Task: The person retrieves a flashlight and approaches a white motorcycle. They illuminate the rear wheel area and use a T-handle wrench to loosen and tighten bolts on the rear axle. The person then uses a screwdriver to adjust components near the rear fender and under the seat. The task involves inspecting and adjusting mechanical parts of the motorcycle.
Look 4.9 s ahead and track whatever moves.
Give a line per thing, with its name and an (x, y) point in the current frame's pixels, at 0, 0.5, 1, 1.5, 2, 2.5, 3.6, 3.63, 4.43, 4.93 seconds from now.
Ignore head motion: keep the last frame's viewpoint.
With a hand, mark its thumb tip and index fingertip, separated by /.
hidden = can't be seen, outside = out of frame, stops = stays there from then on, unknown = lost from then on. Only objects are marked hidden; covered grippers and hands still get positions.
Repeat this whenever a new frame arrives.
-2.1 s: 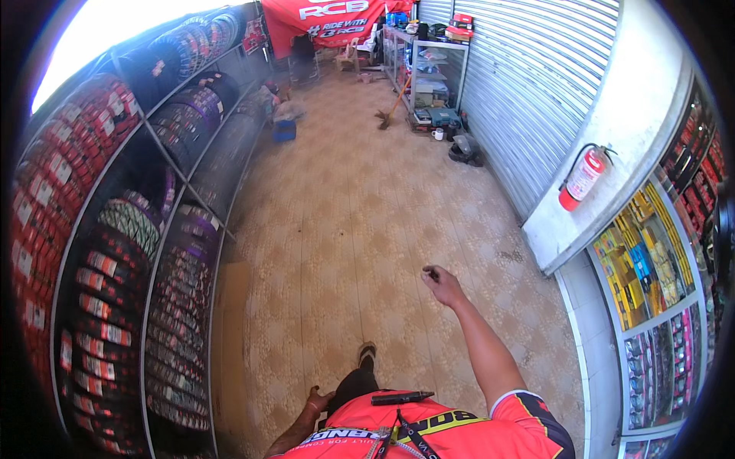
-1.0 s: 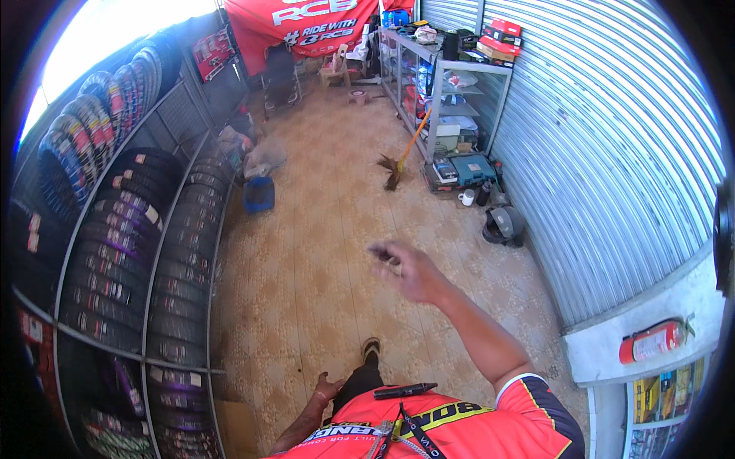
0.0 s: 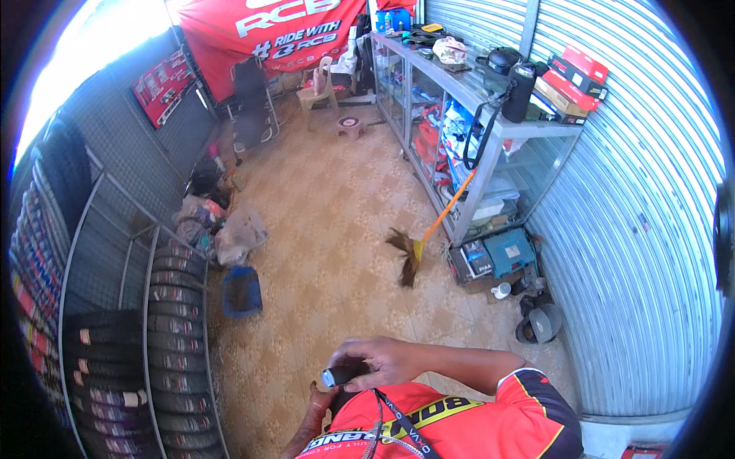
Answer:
black swivel-head flashlight: hidden (526, 72) (526, 72) (526, 72) (526, 72) (526, 72) (521, 61) (519, 58) (436, 152) (403, 329)
left hand: (340, 388)/(317, 378) (328, 301)/(314, 300) (324, 228)/(308, 227) (336, 185)/(325, 182) (351, 163)/(344, 159) (450, 67)/(455, 65) (522, 58)/(526, 61) (519, 55)/(523, 57) (421, 136)/(432, 142) (390, 298)/(399, 310)
right hand: (353, 391)/(335, 368) (359, 188)/(362, 177) (349, 91)/(346, 84) (393, 43)/(398, 36) (414, 42)/(417, 37) (425, 46)/(430, 41) (408, 76)/(416, 77) (404, 79)/(413, 81) (370, 151)/(381, 164) (391, 337)/(383, 354)

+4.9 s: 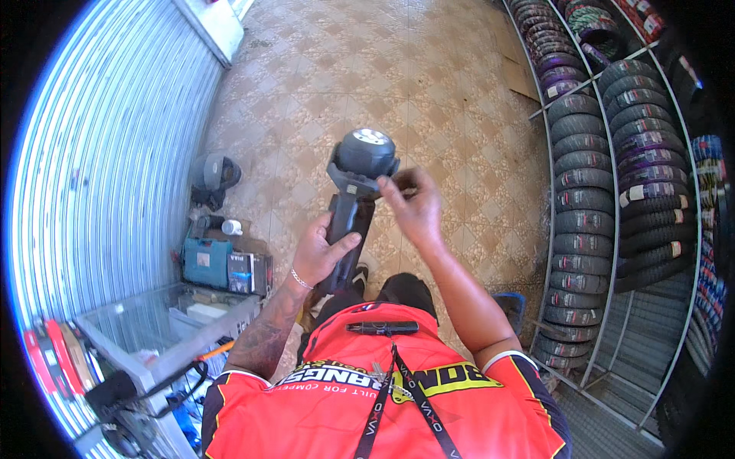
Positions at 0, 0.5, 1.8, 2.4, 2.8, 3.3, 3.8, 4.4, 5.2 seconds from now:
black swivel-head flashlight: (355, 201) (384, 53) outside outside outside outside outside outside outside
left hand: (359, 239)/(352, 224) (395, 69)/(383, 68) outside outside outside outside outside outside outside
right hand: (375, 190)/(389, 177) (394, 21)/(396, 19) outside outside/(474, 1) outside outside unknown

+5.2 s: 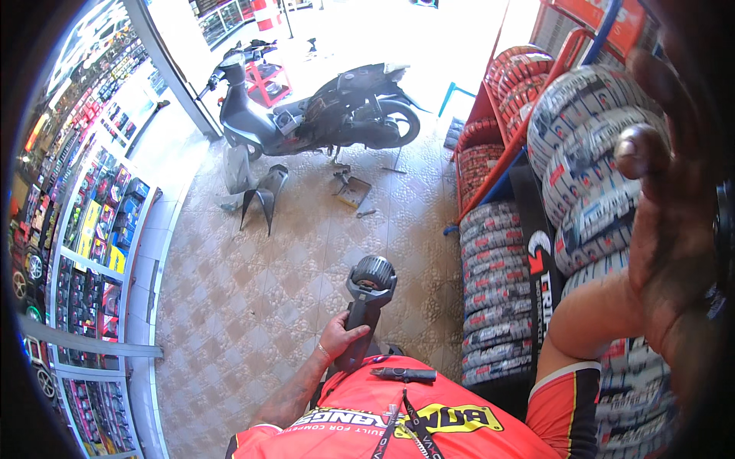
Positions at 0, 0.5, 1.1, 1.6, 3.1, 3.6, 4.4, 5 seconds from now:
black swivel-head flashlight: (364, 306) (384, 191) (409, 104) (429, 58) (404, 50) (393, 54) (379, 57) (380, 71)
left hand: (368, 329)/(364, 318) (389, 204)/(384, 206) (417, 110)/(411, 112) (434, 64)/(431, 67) (411, 45)/(410, 50) (397, 48)/(399, 56) (383, 54)/(387, 61) (379, 67)/(386, 72)
right hand: (689, 260)/(678, 188) (414, 180)/(413, 193) (409, 101)/(412, 114) (432, 56)/(444, 63) (396, 42)/(396, 54) (384, 47)/(382, 58) (367, 52)/(363, 63) (360, 81)/(357, 85)

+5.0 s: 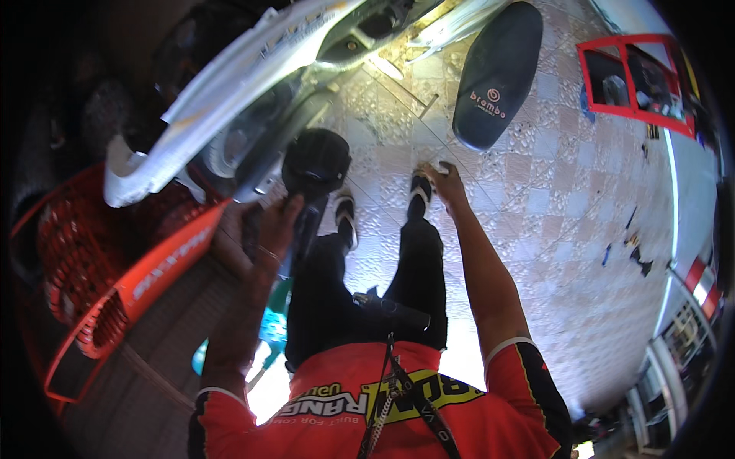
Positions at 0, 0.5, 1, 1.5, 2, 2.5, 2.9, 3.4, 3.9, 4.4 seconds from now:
black swivel-head flashlight: (307, 195) (329, 150) (327, 127) (318, 128) (311, 133) (312, 129) (315, 128) (317, 127) stops
left hand: (301, 199)/(299, 208) (319, 156)/(317, 165) (320, 139)/(322, 149) (314, 142)/(317, 155) (305, 147)/(309, 160) (306, 145)/(310, 156) (307, 142)/(314, 149) (307, 140)/(315, 144) (312, 140)/(318, 148) (314, 138)/(321, 145)
right hand: (422, 169)/(436, 166) (419, 96)/(424, 91) (423, 95)/(418, 95) (359, 97)/(354, 80) (325, 84)/(330, 58) (317, 92)/(320, 70) (319, 87)/(323, 73) (323, 81)/(321, 74) (322, 83)/(314, 76) (345, 89)/(339, 70)

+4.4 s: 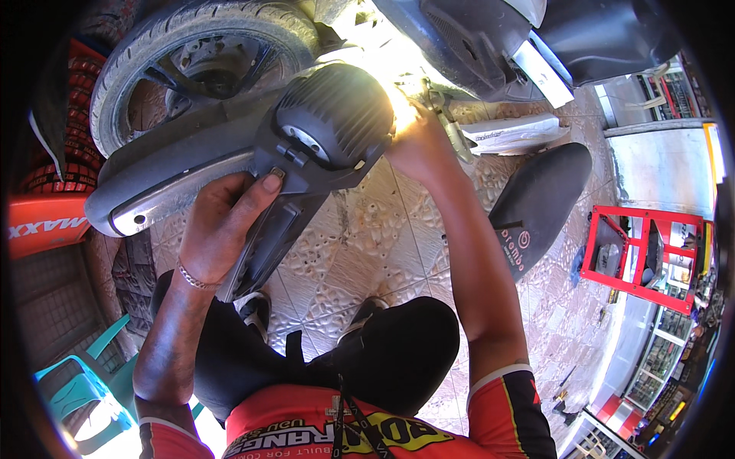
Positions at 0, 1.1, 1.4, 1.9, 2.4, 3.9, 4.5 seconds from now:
black swivel-head flashlight: (303, 164) (263, 165) (234, 166) (229, 192) (222, 222) (216, 228) (187, 262)
left hand: (273, 177)/(275, 203) (213, 168)/(230, 189) (175, 178)/(197, 197) (185, 208)/(190, 233) (182, 247)/(179, 261) (176, 250)/(174, 266) (152, 281)/(156, 282)
right hand: (373, 125)/(383, 90) (289, 185)/(303, 163) (254, 208)/(278, 164) (216, 247)/(252, 190) (214, 278)/(220, 238) (242, 203)/(271, 155) (191, 271)/(217, 214)

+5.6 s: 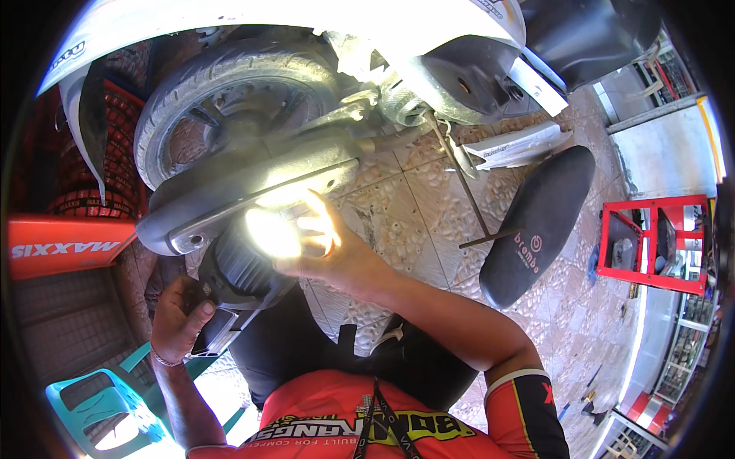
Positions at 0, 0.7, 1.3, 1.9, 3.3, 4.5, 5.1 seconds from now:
black swivel-head flashlight: (239, 279) (246, 274) (241, 275) (267, 269) stops
left hand: (213, 306)/(204, 289) (220, 301)/(207, 271) (200, 290)/(180, 236) (303, 123)/(290, 97) (385, 91)/(355, 92) (358, 99)/(372, 71) (373, 73)/(355, 91)
right hand: (283, 266)/(312, 200) (268, 291)/(295, 223) (360, 194)/(366, 169) (516, 255)/(524, 241) (503, 252)/(508, 245) (482, 212)/(492, 222) (484, 212)/(489, 222)

